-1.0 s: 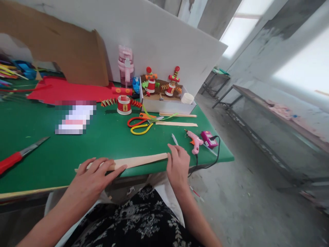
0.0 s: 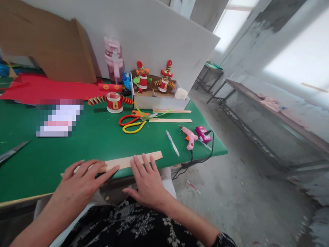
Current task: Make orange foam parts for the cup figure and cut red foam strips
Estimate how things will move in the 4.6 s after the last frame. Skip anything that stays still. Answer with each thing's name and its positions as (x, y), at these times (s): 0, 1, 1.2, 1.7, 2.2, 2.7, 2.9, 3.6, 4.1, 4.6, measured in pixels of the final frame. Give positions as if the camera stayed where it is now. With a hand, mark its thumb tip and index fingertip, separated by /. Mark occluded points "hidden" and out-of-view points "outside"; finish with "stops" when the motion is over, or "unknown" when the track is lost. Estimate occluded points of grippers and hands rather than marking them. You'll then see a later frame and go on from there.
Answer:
long pale orange foam strip: (117, 164) (119, 161) (121, 161) (123, 160) (123, 160) (121, 160) stops
left hand: (97, 178)/(116, 169) (103, 183)/(115, 169) (117, 184)/(118, 169) (116, 183)/(113, 168) (100, 184)/(96, 168) (106, 187)/(104, 169) (114, 183)/(112, 167) (93, 186)/(90, 165) (109, 183)/(107, 167) (70, 167)/(76, 170)
right hand: (121, 191)/(131, 160) (110, 204)/(114, 169) (114, 197)/(113, 168) (118, 193)/(112, 167) (115, 193)/(112, 167) stops

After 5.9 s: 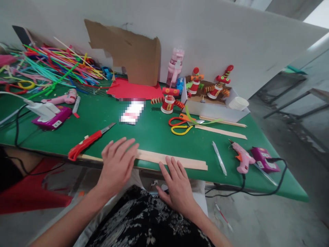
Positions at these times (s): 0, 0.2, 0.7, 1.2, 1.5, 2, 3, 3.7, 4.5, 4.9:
long pale orange foam strip: (168, 159) (169, 159) (168, 159) (167, 160) (166, 160) (170, 160) (172, 160) (172, 160) (167, 157) (166, 166)
left hand: (137, 157)/(142, 148) (156, 177)/(159, 161) (148, 174)/(149, 157) (131, 167)/(134, 152) (155, 175)/(161, 161) (143, 172)/(153, 160) (141, 169)/(147, 154) (159, 174)/(161, 156) (159, 170)/(163, 158) (150, 170)/(155, 166)
right hand: (158, 183)/(159, 162) (158, 183)/(159, 162) (159, 182)/(159, 162) (158, 184)/(159, 162) (156, 186)/(160, 162) (188, 181)/(188, 163) (189, 181)/(194, 165) (188, 181)/(193, 164) (170, 178)/(171, 161) (175, 175)/(174, 169)

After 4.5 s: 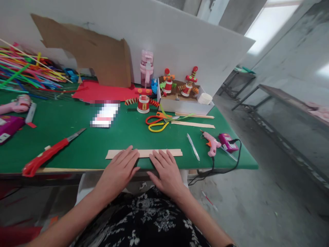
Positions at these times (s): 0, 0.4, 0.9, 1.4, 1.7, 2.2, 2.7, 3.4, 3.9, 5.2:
long pale orange foam strip: (144, 154) (145, 162) (144, 160) (144, 160) (143, 160) (143, 160) (145, 160) (144, 160) (146, 161) (148, 158)
left hand: (138, 167)/(141, 155) (128, 169)/(133, 165) (128, 158)/(125, 165) (127, 157)/(121, 164) (127, 156)/(121, 163) (126, 159)/(143, 156) (125, 160)/(146, 159) (124, 162)/(145, 161) (126, 164)/(145, 162) (153, 180)/(145, 158)
right hand: (148, 172)/(149, 156) (154, 169)/(153, 164) (164, 157)/(166, 162) (162, 154)/(169, 161) (162, 156)/(170, 161) (162, 156)/(169, 161) (162, 156)/(170, 161) (131, 191)/(141, 160) (145, 184)/(153, 159) (150, 181)/(145, 157)

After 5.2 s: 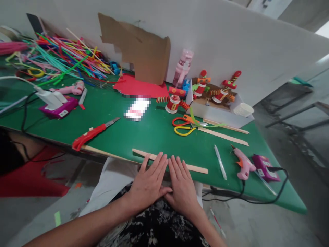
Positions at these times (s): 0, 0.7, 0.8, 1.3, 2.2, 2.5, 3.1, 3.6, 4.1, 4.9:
long pale orange foam strip: (169, 162) (170, 162) (170, 162) (167, 161) (164, 161) (160, 160) (160, 161) (161, 161) (160, 176) (205, 134)
left hand: (173, 187)/(167, 161) (148, 173)/(148, 153) (145, 172)/(145, 152) (157, 177)/(158, 155) (137, 170)/(142, 152) (136, 170)/(141, 153) (135, 169)/(141, 153) (137, 169)/(141, 154) (131, 163)/(138, 161) (198, 134)/(189, 133)
right hand: (167, 185)/(167, 160) (162, 181)/(168, 157) (162, 181)/(168, 157) (162, 184)/(163, 161) (185, 181)/(188, 164) (151, 186)/(163, 155) (141, 186)/(151, 157) (187, 187)/(190, 167) (205, 205)/(221, 186) (226, 223)/(234, 209)

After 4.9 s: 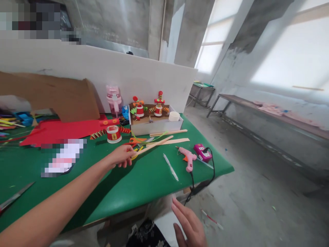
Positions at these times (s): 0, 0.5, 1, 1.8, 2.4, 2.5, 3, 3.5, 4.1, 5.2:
large red foam sheet: (64, 132) (64, 132) (72, 126) (72, 124) (72, 126) (73, 126) (74, 125) (71, 121) (71, 120) (71, 125)
left hand: (139, 150)/(134, 153) (67, 128)/(63, 138) (83, 128)/(81, 125) (74, 122)/(72, 119) (82, 131)/(81, 127) (81, 130)/(80, 126) (75, 129)/(73, 126) (74, 126)/(72, 123) (72, 124)/(70, 121) (68, 119)/(69, 121)
right hand: (178, 222)/(173, 204) (75, 181)/(70, 178) (72, 177)/(69, 178) (74, 173)/(67, 176) (73, 175)/(68, 179) (73, 175)/(69, 179) (73, 176)/(69, 180) (74, 177)/(70, 181) (72, 177)/(70, 182) (64, 183)/(66, 182)

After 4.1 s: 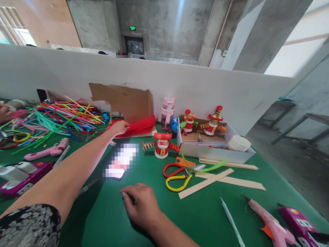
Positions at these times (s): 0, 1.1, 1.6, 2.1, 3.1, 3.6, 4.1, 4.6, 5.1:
large red foam sheet: (130, 126) (129, 130) (131, 122) (133, 112) (107, 240) (115, 241) outside outside outside
right hand: (121, 195)/(119, 198) (114, 198)/(115, 195) (118, 198)/(118, 200) (120, 198)/(121, 204) (184, 225)/(181, 219) (188, 236)/(181, 223) outside outside outside

